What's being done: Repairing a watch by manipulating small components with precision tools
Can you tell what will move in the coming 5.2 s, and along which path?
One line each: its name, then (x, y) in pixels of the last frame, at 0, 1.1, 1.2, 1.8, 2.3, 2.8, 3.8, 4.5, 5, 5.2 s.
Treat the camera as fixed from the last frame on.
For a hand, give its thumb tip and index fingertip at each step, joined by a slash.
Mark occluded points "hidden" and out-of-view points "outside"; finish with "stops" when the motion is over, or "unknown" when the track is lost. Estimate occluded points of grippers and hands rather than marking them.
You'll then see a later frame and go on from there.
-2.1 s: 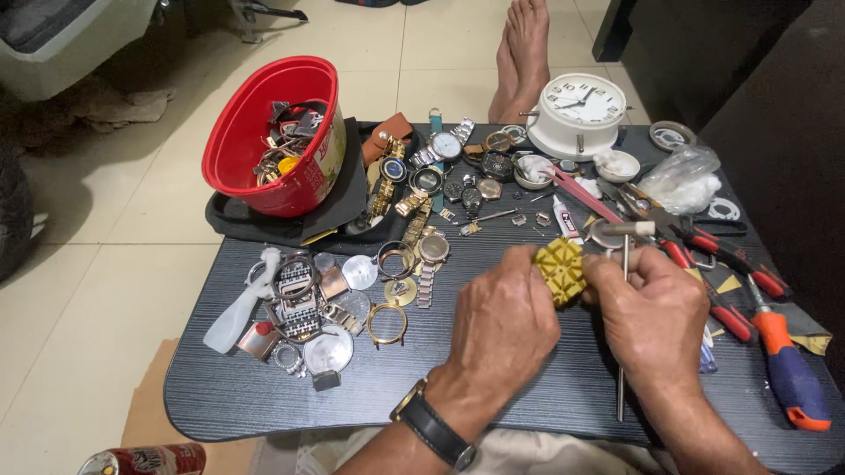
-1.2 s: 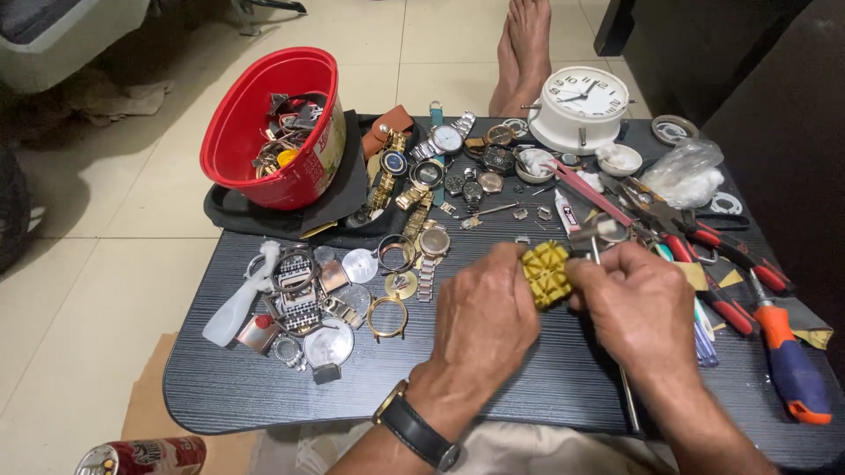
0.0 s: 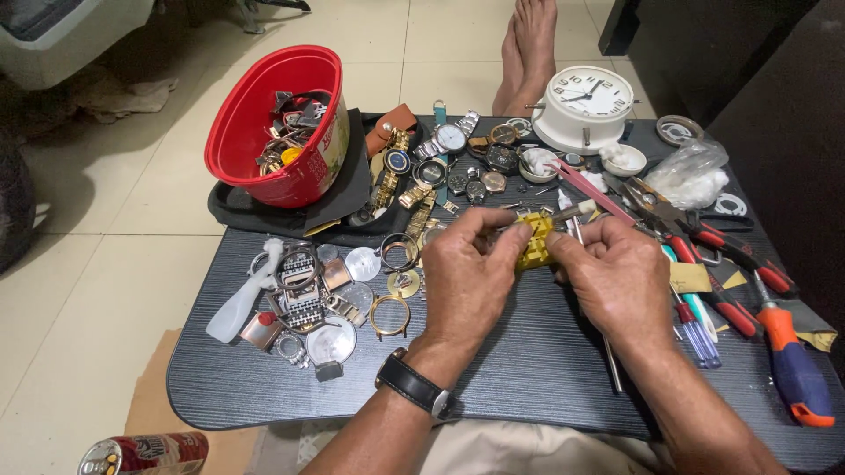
small metal watchmaker's hammer: (584, 251) (575, 255) (575, 255) (576, 260) (580, 248) (589, 238) (593, 237) (577, 240) stops
small metal watch band piece: (503, 230) hidden hidden hidden hidden (509, 240) (516, 240) (516, 242) (516, 242) (524, 237)
left hand: (520, 230)/(514, 219) (517, 245)/(520, 240) (520, 247)/(517, 241) (513, 245)/(516, 240) (508, 245)/(511, 241) (506, 248)/(511, 241) (517, 246)/(515, 242) stops
right hand: (554, 241)/(564, 248) (548, 249)/(556, 256) (547, 248)/(555, 256) (549, 249)/(558, 259) (550, 230)/(562, 240) (558, 216)/(562, 222) (572, 206)/(563, 220) (534, 231)/(553, 239) (537, 232)/(556, 238) (544, 228)/(559, 234)

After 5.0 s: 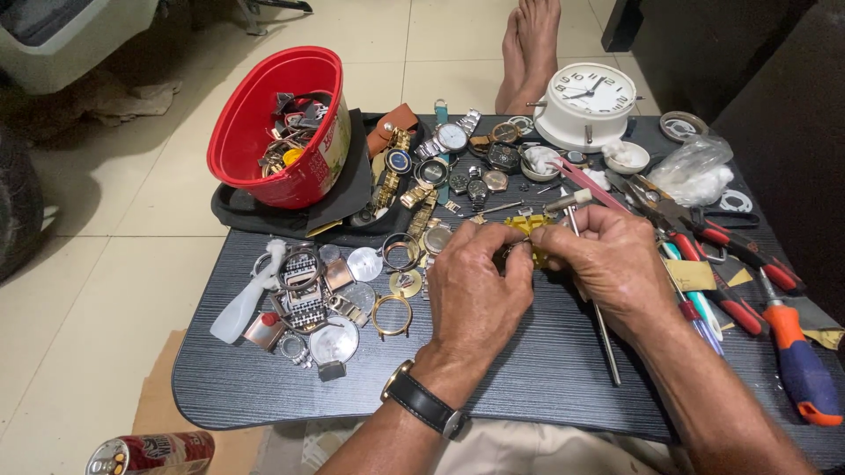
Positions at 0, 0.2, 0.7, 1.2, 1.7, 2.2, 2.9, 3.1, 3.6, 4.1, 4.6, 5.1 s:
left hand: (516, 251)/(522, 241) (516, 249)/(520, 241) (516, 249)/(520, 244) (517, 248)/(519, 238) (527, 248)/(523, 244) (526, 238)/(527, 241) (527, 240)/(524, 224) (514, 236)/(521, 217) (518, 239)/(522, 236) (512, 238)/(521, 230) (519, 238)/(525, 229) (520, 240)/(524, 229)
right hand: (539, 233)/(558, 239) (546, 229)/(561, 235) (548, 229)/(564, 237) (549, 230)/(566, 242) (549, 231)/(565, 245) (552, 228)/(567, 241) (545, 223)/(564, 241) (542, 226)/(563, 246) (552, 226)/(561, 240) (554, 237)/(545, 229) (540, 239)/(534, 223) (537, 238)/(533, 225)

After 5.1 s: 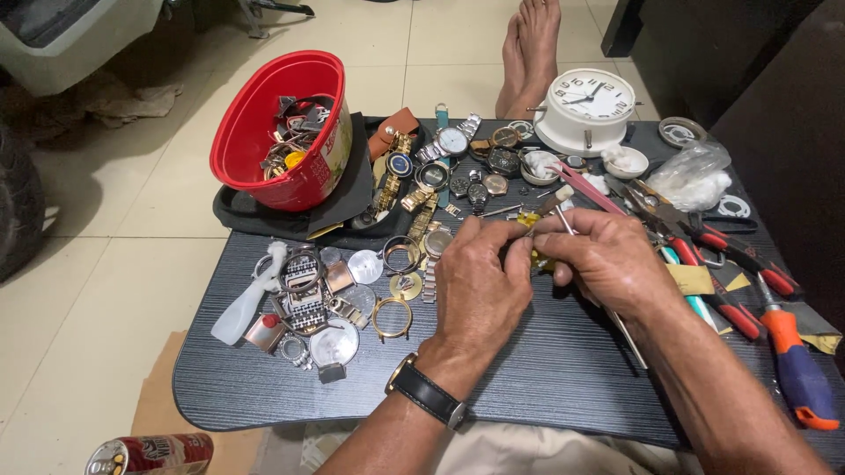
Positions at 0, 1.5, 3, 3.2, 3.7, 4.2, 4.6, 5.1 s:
small metal watchmaker's hammer: (572, 234) (578, 235) (577, 238) (576, 238) (577, 238) (578, 238) (606, 236) (596, 233)
left hand: (522, 244)/(526, 233) (508, 249)/(517, 243) (502, 244)/(514, 236) (505, 242)/(516, 236) (501, 257)/(518, 247) (502, 255)/(511, 238) (522, 260)/(528, 225) (534, 242)/(530, 220)
right hand: (539, 242)/(535, 229) (543, 236)/(542, 226) (545, 241)/(542, 233) (543, 242)/(542, 232) (543, 243)/(540, 234) (545, 239)/(544, 233) (568, 219)/(567, 218) (554, 222)/(555, 220)

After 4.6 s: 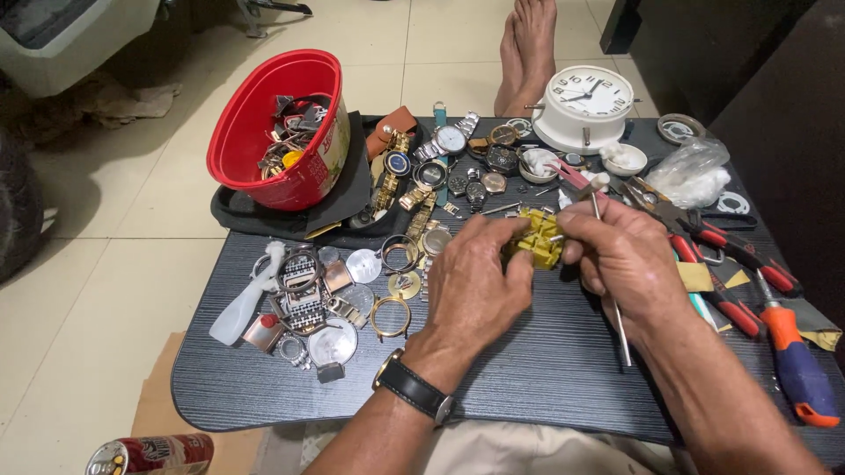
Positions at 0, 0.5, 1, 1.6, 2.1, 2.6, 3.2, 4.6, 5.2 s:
small metal watchmaker's hammer: (602, 234) (592, 231) (589, 233) (587, 231) (586, 232) (586, 231) (586, 230) (589, 205) (578, 204)
small metal watch band piece: (516, 243) hidden hidden (497, 205) (508, 212) (506, 210) (506, 210) hidden hidden
left hand: (518, 258)/(523, 224) (529, 240)/(525, 218) (545, 256)/(547, 215) (503, 214)/(504, 207) (512, 222)/(513, 212) (511, 221)/(512, 211) (513, 220)/(515, 214) (535, 224)/(533, 212) (532, 224)/(531, 210)
right hand: (563, 217)/(563, 216) (550, 220)/(551, 219) (545, 222)/(543, 220) (539, 228)/(552, 230) (540, 230)/(552, 230) (536, 228)/(551, 229) (538, 227)/(554, 229) (586, 208)/(584, 186) (572, 214)/(575, 190)

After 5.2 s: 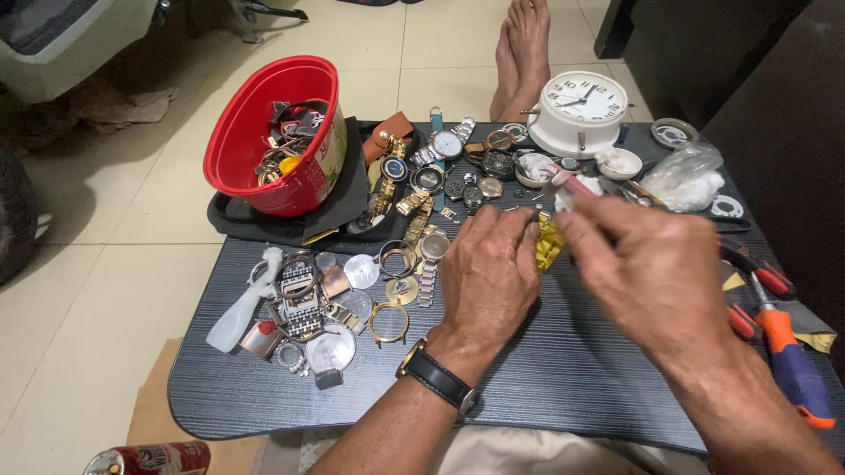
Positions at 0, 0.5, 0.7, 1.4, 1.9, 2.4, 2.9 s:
yellow slotted watch band holder block: (547, 243) (548, 242) (547, 242) (528, 235) (536, 241) stops
small metal watchmaker's hammer: (577, 211) (589, 202) (585, 212) (557, 233) (601, 230) (589, 233) (582, 234)
left hand: (531, 230)/(530, 216) (533, 233)/(532, 222) (531, 234)/(530, 225) (523, 247)/(524, 228) (501, 246)/(517, 221) stops
right hand: (571, 221)/(573, 197) (582, 204)/(585, 185) (580, 214)/(582, 188) (529, 235)/(535, 224) (566, 216)/(565, 222) (553, 224)/(560, 225) (547, 226)/(555, 228)

